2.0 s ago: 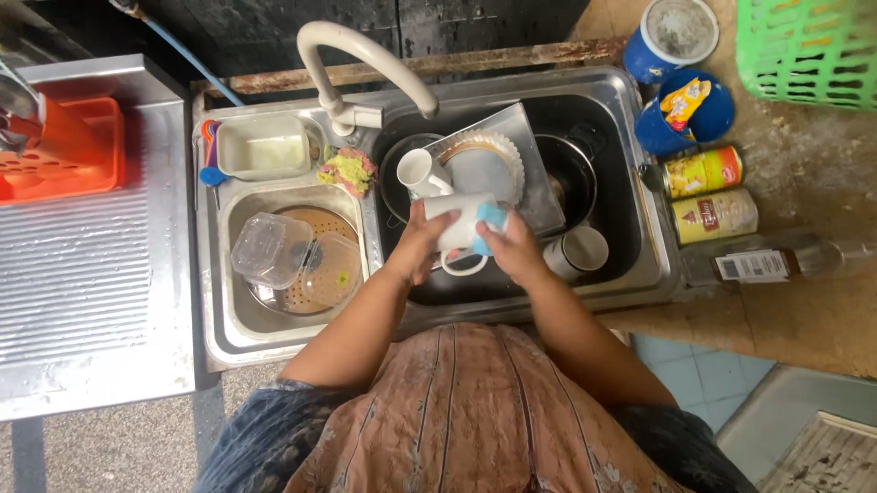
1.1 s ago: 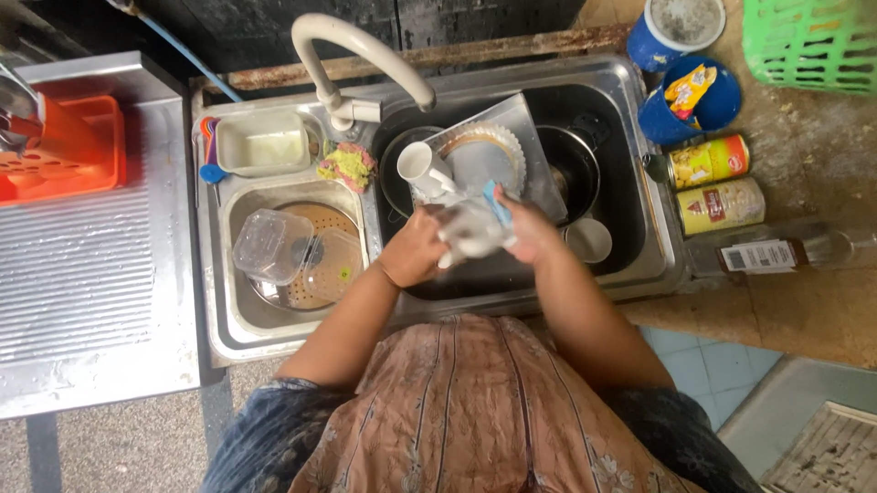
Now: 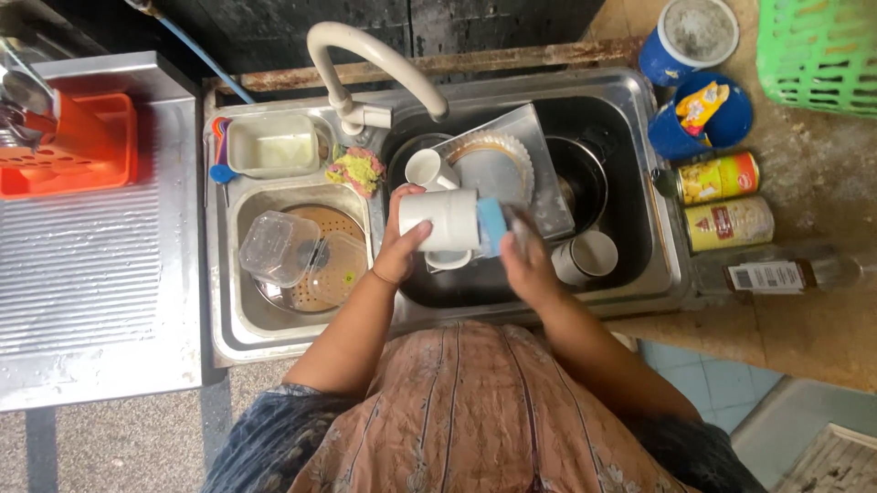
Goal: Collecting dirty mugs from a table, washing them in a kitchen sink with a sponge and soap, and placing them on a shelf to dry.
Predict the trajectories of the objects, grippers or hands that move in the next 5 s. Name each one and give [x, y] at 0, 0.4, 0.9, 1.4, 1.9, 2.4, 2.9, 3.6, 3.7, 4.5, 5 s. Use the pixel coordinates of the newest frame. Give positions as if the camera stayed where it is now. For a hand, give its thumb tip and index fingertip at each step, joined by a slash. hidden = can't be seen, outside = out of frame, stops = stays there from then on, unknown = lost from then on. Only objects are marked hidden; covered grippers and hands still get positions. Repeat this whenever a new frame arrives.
plain white mug: [438, 222] [460, 236] [458, 208] [469, 205] [460, 217] [479, 225] [478, 187] [464, 234] [464, 236] [548, 251] [565, 268]
blue sponge: [492, 226] [492, 257] hidden hidden hidden [557, 168] [476, 207] hidden hidden [570, 260] [580, 257]
left hand: [426, 229]/[419, 192] [439, 214]/[450, 197] [443, 185]/[443, 180] [478, 249]/[456, 191] [468, 225]/[497, 252] [427, 223]/[427, 241] [446, 194]/[460, 208] [414, 188]/[428, 209] [413, 190]/[429, 209] [515, 255]/[501, 262] [501, 235]/[493, 225]
right hand: [505, 235]/[492, 214] [464, 305]/[443, 263] [458, 249]/[452, 227] [522, 171]/[469, 192] [489, 267]/[476, 229] [553, 184]/[564, 165] [485, 217]/[485, 197] [499, 211]/[474, 203] [500, 223]/[476, 214] [542, 267]/[539, 252] [572, 268]/[586, 254]

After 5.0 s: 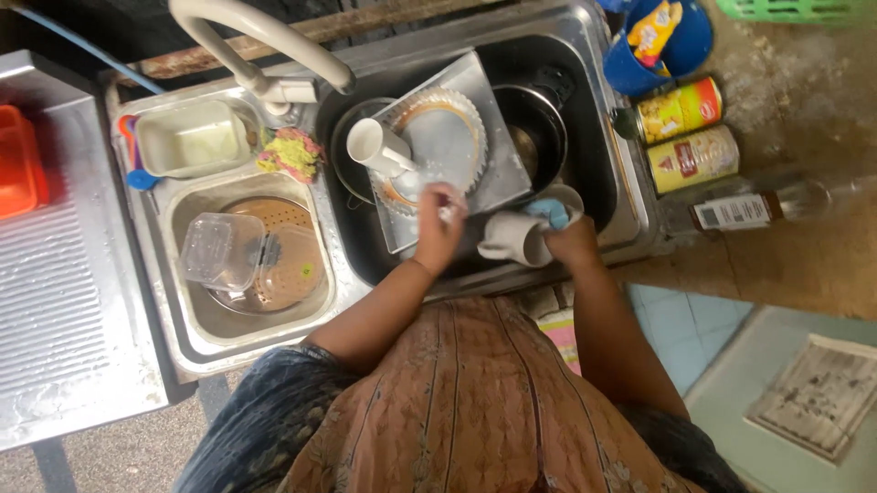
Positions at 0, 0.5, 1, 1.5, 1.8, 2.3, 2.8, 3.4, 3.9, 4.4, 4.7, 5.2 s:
plain white mug: [518, 238] [492, 240] [486, 231] [463, 252] stops
white mug with green and blue print: [378, 148] [375, 144] [400, 146] [417, 175] [428, 192] [403, 203] [405, 180] [425, 215] [419, 211] [423, 233] [416, 225] [409, 212]
blue sponge: [548, 214] [509, 218] [505, 214] [533, 179] [453, 200] [423, 192] [459, 191] [470, 190] [479, 203] [462, 241] hidden hidden
left hand: [460, 204]/[451, 194] [401, 145]/[405, 153] [402, 148]/[389, 142] [412, 177]/[402, 169] [404, 157]/[412, 189] [373, 150]/[390, 184] [431, 226]/[387, 195] [426, 260]/[426, 204] [421, 242]/[397, 185] [397, 192]/[412, 185] [407, 237]/[397, 179] [414, 236]/[392, 179]
right hand: [541, 227]/[554, 210] [514, 233]/[518, 224] [499, 227]/[515, 222] [533, 191]/[527, 201] [444, 197]/[451, 167] [436, 178]/[421, 172] [473, 174]/[463, 163] [464, 169]/[457, 167] [472, 181]/[456, 177] [418, 267]/[410, 219] [456, 202]/[432, 192] [439, 185]/[415, 178]

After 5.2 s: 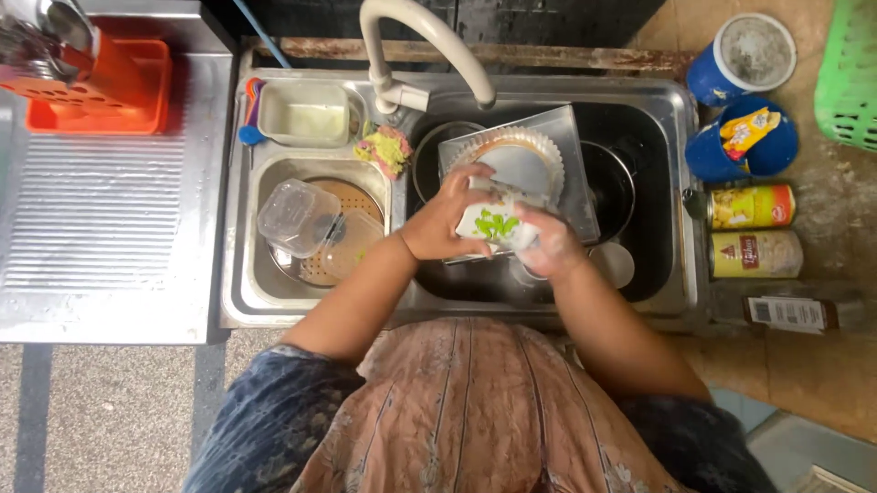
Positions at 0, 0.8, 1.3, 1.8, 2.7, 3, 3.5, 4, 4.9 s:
white mug with green and blue print: [496, 223] [486, 217] [513, 184] [511, 167] [497, 183] [485, 237] [489, 241] [478, 203] [364, 241]
blue sponge: hidden [565, 196] [515, 206] [503, 223] [536, 231] [533, 217] [493, 208] [483, 219] [372, 152]
left hand: [490, 247]/[492, 190] [444, 170]/[457, 189] [482, 181]/[493, 173] [460, 133]/[468, 159] [509, 253]/[509, 237] [509, 235]/[496, 185] [479, 233]/[472, 231] [459, 201]/[475, 216] [370, 254]/[360, 236]
right hand: [522, 209]/[498, 198] [537, 212]/[530, 198] [511, 227]/[522, 194] [534, 204]/[509, 190] [517, 211]/[511, 216] [514, 219]/[518, 206] [488, 229]/[492, 224] [475, 233]/[478, 211] [373, 159]/[375, 135]

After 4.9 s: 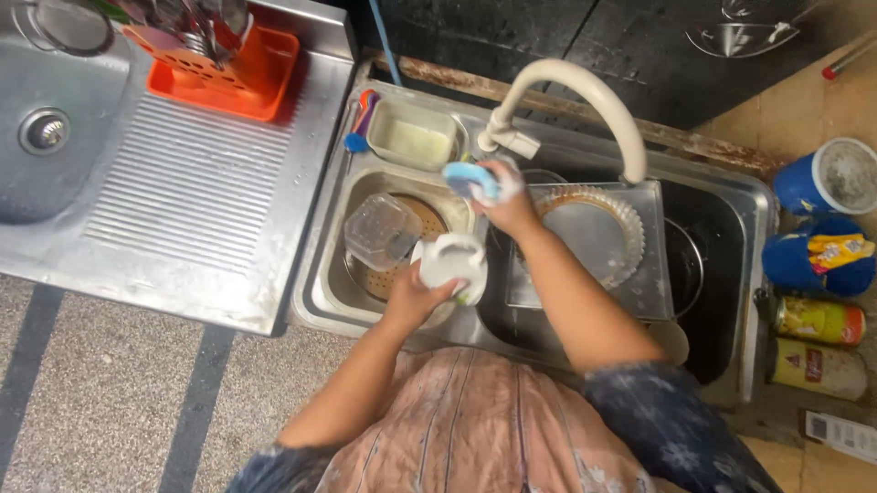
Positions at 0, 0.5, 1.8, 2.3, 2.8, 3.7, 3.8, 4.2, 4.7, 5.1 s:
plain white mug: [646, 342] [646, 342] [646, 342] [646, 342] [646, 342] [646, 342] [646, 342] [597, 333] [632, 350] [690, 371]
white mug with green and blue print: [454, 268] [378, 272] [585, 223] [567, 212] [604, 208] [573, 238] [569, 240] [576, 228] [562, 222] [554, 242]
blue sponge: [470, 181] [411, 141] stops
left hand: [458, 283]/[449, 261] [382, 290]/[383, 273] [556, 206]/[570, 191] [535, 189]/[550, 191] [603, 218]/[595, 190] [567, 263]/[559, 210] [561, 265]/[558, 212] [578, 200]/[577, 207] [563, 251]/[547, 205] [567, 238]/[552, 219]
right hand: [472, 189]/[480, 167] [440, 138]/[450, 133] [607, 217]/[612, 207] [566, 232]/[577, 209] [660, 219]/[645, 227] [599, 339]/[603, 347] [576, 352]/[583, 345] [560, 337]/[565, 325] [600, 352]/[597, 338] [675, 371]/[664, 357]

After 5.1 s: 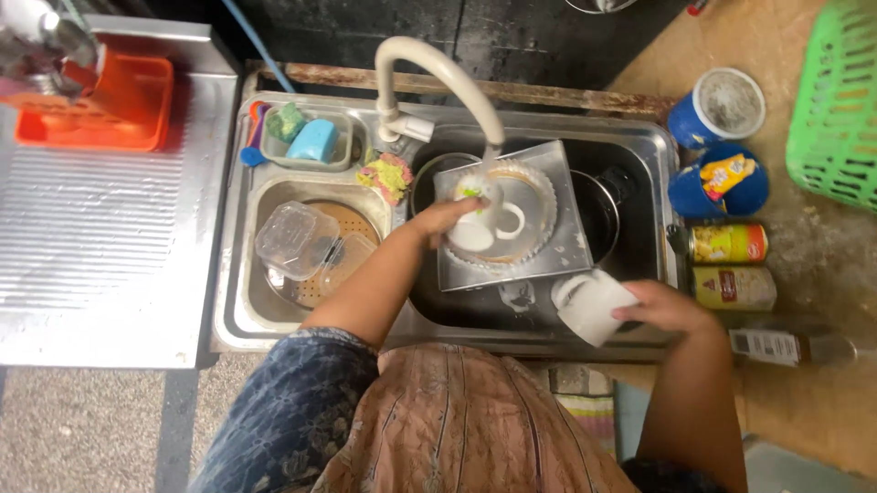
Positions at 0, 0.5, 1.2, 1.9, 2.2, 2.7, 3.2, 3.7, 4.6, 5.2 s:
plain white mug: [596, 307] [480, 191] [489, 189] [484, 228] [491, 178] [479, 186] [497, 181] [481, 195] [474, 248] [242, 257]
white mug with green and blue print: [476, 215] [347, 204] [143, 230] [128, 234] stops
white mug with black rim: [599, 290] [599, 290] [599, 290] [599, 290] [599, 290] [599, 290] [599, 290] [584, 293] [651, 304] [475, 198]
left hand: [486, 208]/[474, 194] [370, 237]/[343, 194] [189, 239]/[102, 245] [457, 195]/[479, 203] [462, 201]/[475, 165] [482, 184]/[487, 187] [488, 211]/[485, 156] [465, 166]/[485, 174] [463, 216]/[482, 228] [292, 260]/[215, 242]
right hand: [617, 316]/[606, 305] [520, 203]/[508, 179] [507, 177]/[508, 174] [477, 211]/[491, 204] [471, 194]/[512, 159] [508, 185]/[490, 183] [587, 241]/[577, 240] [547, 313]/[563, 297] [665, 319]/[660, 314] [505, 192]/[498, 177]

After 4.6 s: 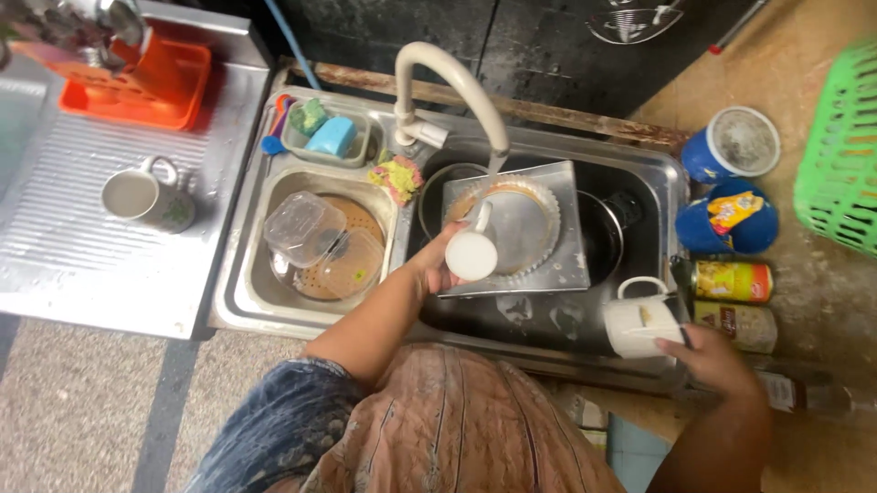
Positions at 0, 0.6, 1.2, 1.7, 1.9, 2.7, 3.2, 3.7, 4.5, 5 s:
plain white mug: [471, 252] [252, 232] [160, 259] [141, 262] stops
white mug with black rim: [643, 327] [463, 205] [435, 191] [466, 198] [467, 216] [484, 195] [486, 196] [485, 195] [485, 233] [447, 273]
left hand: [465, 220]/[483, 235] [296, 243]/[225, 217] [202, 257]/[116, 265] [410, 255]/[407, 220] [471, 199]/[478, 194] [506, 208]/[492, 192] [456, 177]/[480, 195] [488, 184]/[491, 157] [442, 146]/[459, 123] [250, 246]/[225, 244]
right hand: [658, 346]/[654, 341] [508, 201]/[504, 187] [499, 184]/[495, 175] [487, 240]/[500, 226] [494, 257]/[505, 241] [530, 207]/[491, 192] [522, 195]/[531, 187] [523, 219]/[486, 202] [507, 272]/[546, 226] [499, 288]/[537, 242]

